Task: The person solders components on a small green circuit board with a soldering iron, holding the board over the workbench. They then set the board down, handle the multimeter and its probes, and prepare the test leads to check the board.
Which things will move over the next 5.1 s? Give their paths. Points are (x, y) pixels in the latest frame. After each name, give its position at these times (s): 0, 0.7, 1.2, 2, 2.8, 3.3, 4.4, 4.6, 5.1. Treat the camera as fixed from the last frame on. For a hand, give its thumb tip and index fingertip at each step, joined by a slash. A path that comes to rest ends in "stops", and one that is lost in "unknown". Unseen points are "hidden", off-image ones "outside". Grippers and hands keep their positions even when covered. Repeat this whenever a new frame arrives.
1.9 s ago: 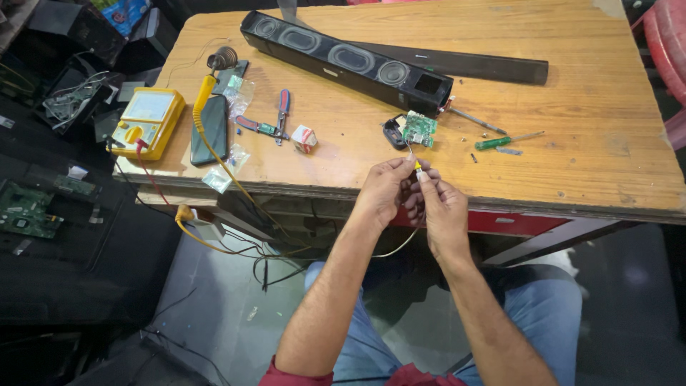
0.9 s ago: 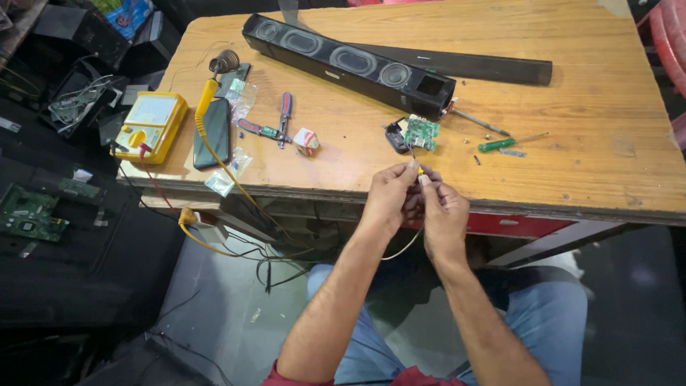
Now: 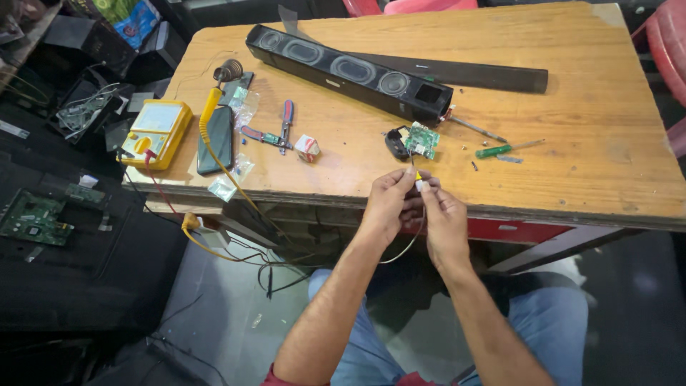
yellow soldering iron: (212, 101) (212, 101) (212, 101) (212, 101) (212, 101) (212, 101) (230, 114) (269, 138) (530, 211)
white cable with yellow plug: (419, 180) (418, 179) (420, 182) (425, 185) (420, 191) (413, 192) (413, 192) (413, 192) (423, 196)
left hand: (410, 171)/(424, 178) (406, 169)/(422, 172) (412, 166)/(417, 168) (427, 170)/(423, 159) (417, 172)/(413, 164) (193, 180)/(196, 174) (251, 130)/(243, 116) (285, 190)/(278, 171) (420, 179)/(408, 162)
right hand: (425, 187)/(413, 192) (424, 191)/(411, 196) (424, 194)/(412, 199) (438, 197)/(432, 206) (437, 212)/(435, 213) (495, 189)/(489, 193) (252, 134)/(237, 98) (293, 156)/(287, 130) (567, 228)/(566, 216)

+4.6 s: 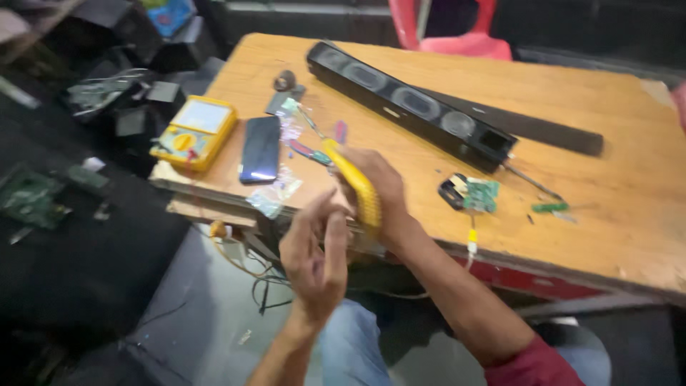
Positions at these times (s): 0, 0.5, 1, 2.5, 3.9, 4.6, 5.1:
yellow soldering iron: (341, 163) (602, 280) (577, 282) (557, 281) (540, 298) stops
small green circuit board: (480, 194) (472, 195) (473, 198) (475, 202) (471, 205) stops
white cable with yellow plug: (472, 239) (464, 240) (462, 241) (461, 245) (456, 249) (451, 245) (450, 244)
left hand: (340, 217)/(334, 196) (458, 221)/(445, 201) (460, 218)/(454, 204) (459, 220)/(456, 206) (451, 222)/(454, 208) (446, 221)/(453, 206) (444, 221)/(451, 204)
right hand: (345, 181)/(346, 155) (629, 301)/(626, 287) (592, 296)/(590, 288) (565, 293)/(565, 282) (541, 315)/(551, 301) (543, 311)/(550, 299) (536, 310)/(545, 299)

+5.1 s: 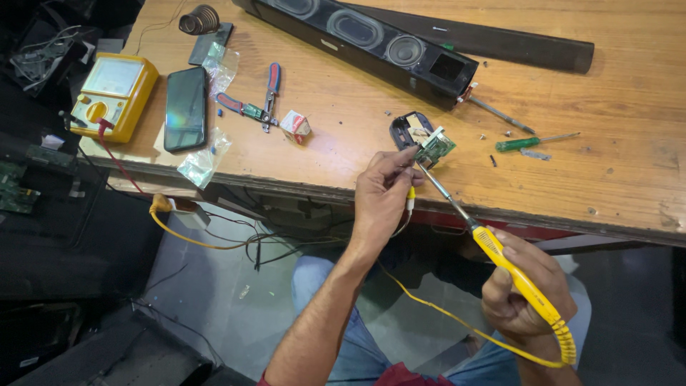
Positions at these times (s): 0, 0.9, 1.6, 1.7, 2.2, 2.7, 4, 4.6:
yellow soldering iron: (493, 248) (473, 256) (481, 258) (481, 258) (475, 258) (577, 302) (237, 46) (185, 43)
white cable with yellow plug: (411, 196) (409, 196) (408, 197) (408, 197) (408, 197) (407, 197) (199, 250) (181, 256)
left hand: (410, 169)/(417, 149) (410, 170)/(416, 147) (408, 170)/(414, 145) (408, 170)/(414, 145) (410, 169)/(414, 142) (408, 170)/(405, 139) (229, 207)/(208, 178) (217, 216)/(199, 189)
right hand: (501, 260)/(509, 249) (477, 269)/(488, 259) (484, 270)/(493, 259) (485, 270)/(494, 258) (478, 274)/(487, 264) (579, 308)/(600, 303) (232, 37)/(222, 26) (256, 35)/(226, 10)

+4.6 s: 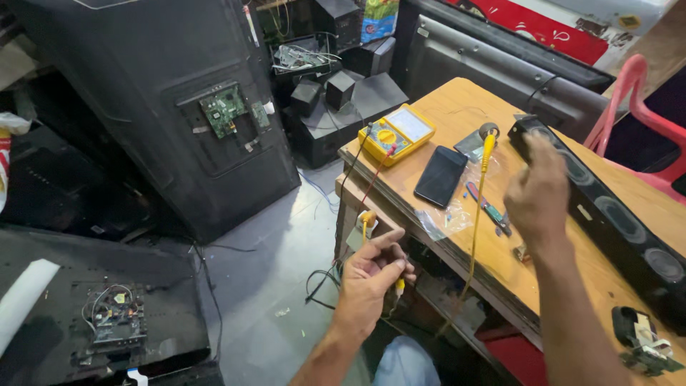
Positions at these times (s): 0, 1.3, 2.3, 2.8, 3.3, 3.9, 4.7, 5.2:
yellow analog multimeter: (396, 135) (396, 135) (399, 132) (392, 100) (349, 164) (247, 205) (296, 232) (247, 320)
white cable with yellow plug: (400, 286) (409, 263) (348, 275) (335, 282) (337, 346) (337, 346) (337, 346) hidden
red and black test leads: (362, 191) (362, 191) (362, 191) (362, 191) (362, 191) (362, 191) (362, 191) (309, 326)
left hand: (402, 265)/(403, 234) (409, 242)/(412, 235) (364, 254)/(366, 251) (356, 251)/(357, 247) (312, 154)/(316, 152) (221, 213)/(233, 198) (257, 225)/(272, 215) (266, 310)/(289, 294)
right hand: (530, 171)/(530, 147) (417, 236)/(420, 233) (382, 155)/(407, 137) (384, 151)/(407, 125) (358, 204)/(359, 194) (307, 248)/(301, 238) (298, 262)/(314, 233) (243, 343)/(256, 310)

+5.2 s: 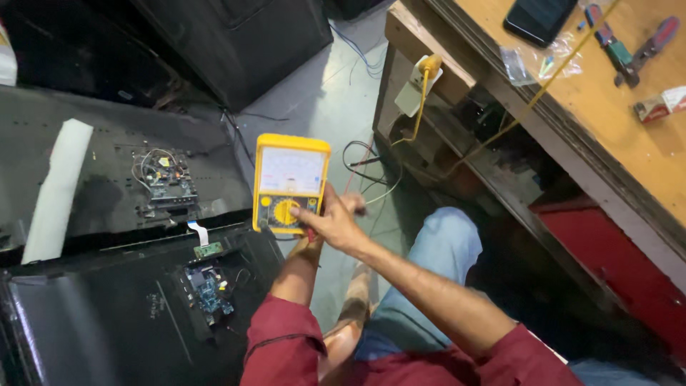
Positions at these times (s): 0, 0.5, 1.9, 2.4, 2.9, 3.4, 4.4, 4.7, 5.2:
yellow analog multimeter: (290, 184) (311, 210) outside outside outside outside outside outside outside
red and black test leads: (354, 193) (311, 270) (530, 278) (607, 335) (585, 332) (606, 320) (639, 310) (656, 302) (657, 305)
left hand: (308, 177)/(329, 162) (316, 271)/(314, 276) (545, 263)/(542, 268) (646, 327)/(640, 329) (615, 318)/(610, 320) (646, 303)/(642, 306) outside outside outside
right hand: (289, 206)/(298, 176) (315, 232)/(316, 209) outside outside outside outside outside outside outside

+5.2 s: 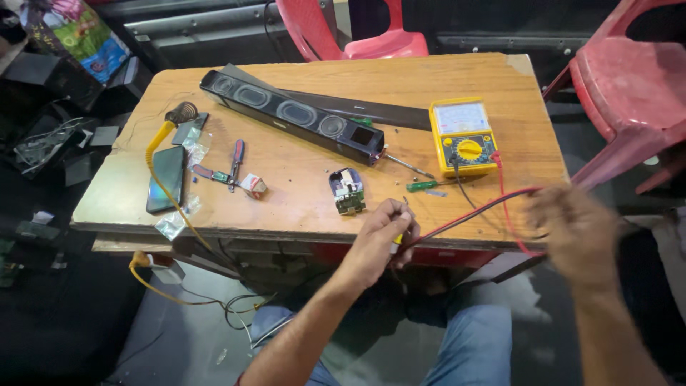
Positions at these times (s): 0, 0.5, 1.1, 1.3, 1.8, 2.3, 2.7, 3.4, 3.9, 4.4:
white cable with yellow plug: (397, 241) (372, 237) (361, 259) (372, 261) (372, 240) (396, 213) (406, 227) (414, 235) (381, 221) (392, 220)
red and black test leads: (418, 242) (396, 237) (387, 260) (380, 264) (378, 248) (405, 245) (412, 253) (421, 251) (499, 261) (428, 224)
left hand: (406, 214)/(407, 220) (384, 211)/(385, 215) (372, 232)/(374, 237) (381, 234)/(382, 240) (377, 216)/(380, 218) (397, 185)/(398, 189) (407, 189)/(409, 195) (420, 195)/(422, 199) (382, 191)/(386, 190) (392, 199)/(400, 194)
right hand: (546, 194)/(534, 204) (566, 206)/(588, 170) (514, 207)/(509, 188) (482, 181)/(469, 153) (467, 184)/(455, 151) (413, 276)/(415, 243) (422, 293)/(409, 273) (423, 289)/(409, 271) (488, 255)/(485, 234) (427, 235)/(428, 223)

